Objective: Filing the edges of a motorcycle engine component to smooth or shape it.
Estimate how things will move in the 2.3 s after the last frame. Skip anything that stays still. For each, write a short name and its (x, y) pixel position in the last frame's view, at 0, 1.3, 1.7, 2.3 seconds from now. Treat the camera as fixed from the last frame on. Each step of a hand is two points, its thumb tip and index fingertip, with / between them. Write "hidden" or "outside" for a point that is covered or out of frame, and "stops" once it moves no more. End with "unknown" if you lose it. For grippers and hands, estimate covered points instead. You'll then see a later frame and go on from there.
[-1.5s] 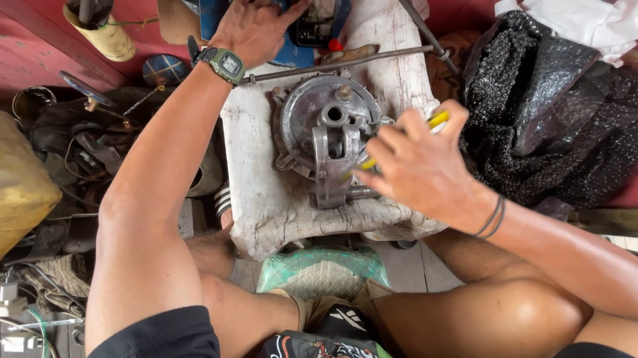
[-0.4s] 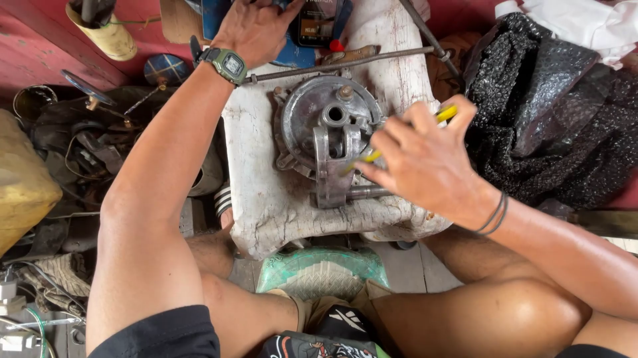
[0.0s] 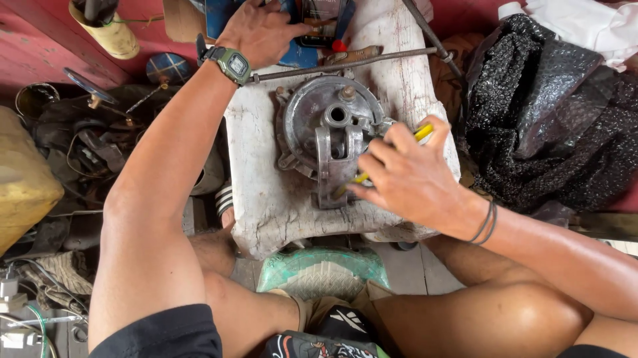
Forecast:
yellow-handled blade tool: (387, 160) (401, 145) (385, 162) (404, 141)
right hand: (351, 184)/(373, 167) (348, 167)/(380, 154) (346, 183)/(372, 164) (355, 162)/(388, 149)

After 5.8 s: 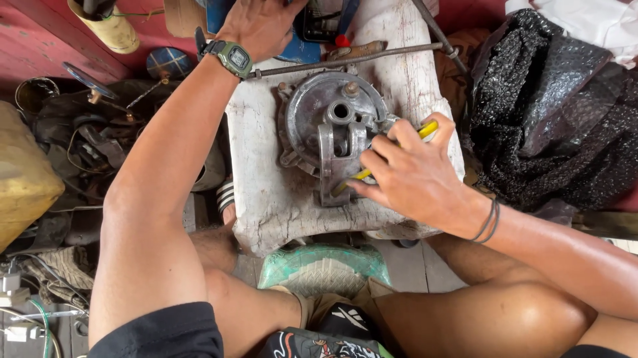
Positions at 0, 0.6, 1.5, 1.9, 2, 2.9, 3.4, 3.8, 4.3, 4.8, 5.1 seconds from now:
yellow-handled blade tool: (387, 159) (384, 161) (386, 159) (388, 164) (386, 162) (385, 154) (396, 146) (388, 148) (396, 141) (404, 127) (414, 123)
left hand: (283, 22)/outside (285, 19)/(312, 3) (294, 27)/(323, 19) (291, 25)/(320, 15) (291, 26)/(319, 12) (339, 207)/(350, 127) (341, 204)/(345, 132) (342, 201)/(345, 132) (343, 201)/(347, 130) (344, 199)/(341, 108) (345, 199)/(340, 112)
right hand: (348, 180)/(373, 161) (346, 181)/(370, 163) (348, 182)/(373, 165) (345, 182)/(370, 169) (347, 177)/(368, 164) (346, 175)/(370, 152) (349, 170)/(376, 152) (351, 167)/(373, 145) (358, 161)/(378, 144) (363, 152)/(383, 134) (365, 145)/(389, 133)

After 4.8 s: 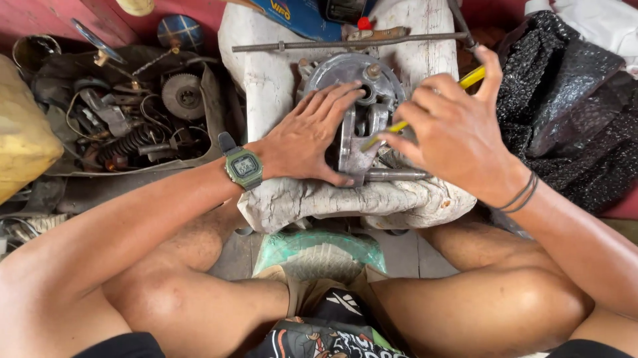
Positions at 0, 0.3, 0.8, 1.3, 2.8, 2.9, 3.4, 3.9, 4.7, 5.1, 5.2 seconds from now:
yellow-handled blade tool: (423, 111) (433, 109) (437, 113) (412, 140) (412, 134) (421, 118) (407, 138) (419, 150) (415, 157) (426, 139) (412, 165)
left hand: (351, 183)/(358, 88) (352, 184)/(355, 94) (346, 181)/(354, 90) (352, 118)/(343, 80) (348, 103)/(341, 84) (352, 120)/(348, 88) (353, 129)/(348, 97) (353, 128)/(343, 99) (354, 125)/(337, 105) stops
right hand: (378, 135)/(400, 118) (381, 128)/(406, 118) (390, 129)/(411, 121) (379, 154)/(394, 144) (368, 150)/(373, 138) (373, 140)/(378, 125) (364, 155)/(370, 143) (369, 156)/(378, 148) (370, 151)/(384, 148) (381, 148)/(392, 144) (370, 163)/(380, 157)

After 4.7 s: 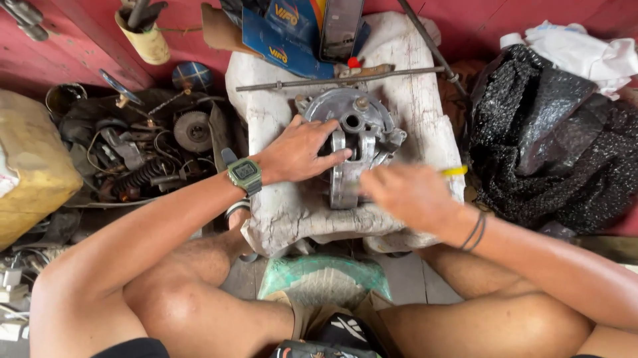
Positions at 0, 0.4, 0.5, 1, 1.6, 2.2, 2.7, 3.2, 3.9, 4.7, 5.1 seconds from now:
yellow-handled blade tool: (407, 179) (416, 162) (405, 187) (416, 166) (410, 173) (404, 191) (419, 172) (414, 169) (417, 147) (397, 143) (411, 126)
right hand: (365, 175)/(378, 171) (375, 171)/(385, 168) (366, 185)/(375, 180) (373, 168)/(386, 163) (370, 169)/(378, 163) (366, 184)/(375, 179) (373, 173)/(388, 169) (372, 169)/(385, 162) (372, 164)/(386, 157) (365, 167)/(371, 156) (368, 154)/(377, 142)

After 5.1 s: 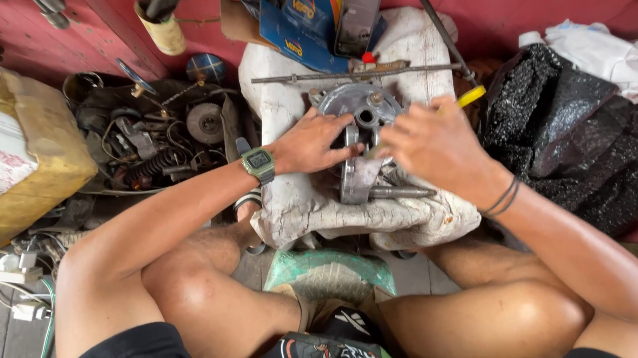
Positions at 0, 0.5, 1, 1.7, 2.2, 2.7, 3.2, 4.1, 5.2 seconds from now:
yellow-handled blade tool: (424, 125) (416, 148) (425, 139) (430, 156) (420, 173) (430, 173) (434, 168) (433, 162) (409, 176)
left hand: (364, 148)/(346, 131) (363, 148)/(345, 133) (363, 147)/(346, 132) (362, 147)/(346, 131) (363, 147)/(348, 131) (361, 146)/(345, 131) (362, 145)/(345, 130) (363, 146)/(348, 127) (364, 137)/(350, 117)
right hand: (379, 153)/(388, 141) (377, 166)/(384, 158) (378, 160)/(391, 152) (381, 166)/(394, 164) (383, 169)/(396, 170) (387, 173)/(400, 171) (391, 169)/(402, 163) (397, 160)/(410, 159) (392, 165)/(402, 164)

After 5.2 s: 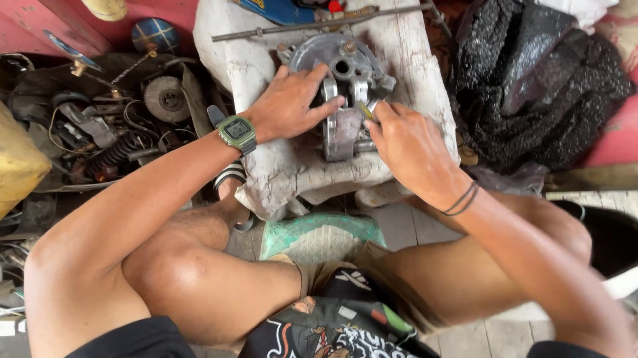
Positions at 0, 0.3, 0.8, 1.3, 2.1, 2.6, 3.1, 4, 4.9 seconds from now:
yellow-handled blade tool: (391, 135) (384, 136) (383, 121) (385, 124) (385, 137) (387, 114) (385, 119) (398, 164) (399, 151)
left hand: (340, 100)/(323, 79) (349, 131)/(336, 76) (350, 150)/(334, 82) (349, 158)/(337, 84) (348, 156)/(334, 82) (352, 154)/(334, 74) (352, 155)/(338, 77) (344, 144)/(332, 82) (331, 113)/(329, 71)
right hand: (372, 125)/(383, 124) (370, 121)/(378, 124) (365, 111)/(375, 118) (365, 114)/(374, 123) (368, 119)/(377, 127) (372, 110)/(382, 116) (369, 112)/(378, 119) (367, 161)/(373, 154) (372, 146)/(367, 137)

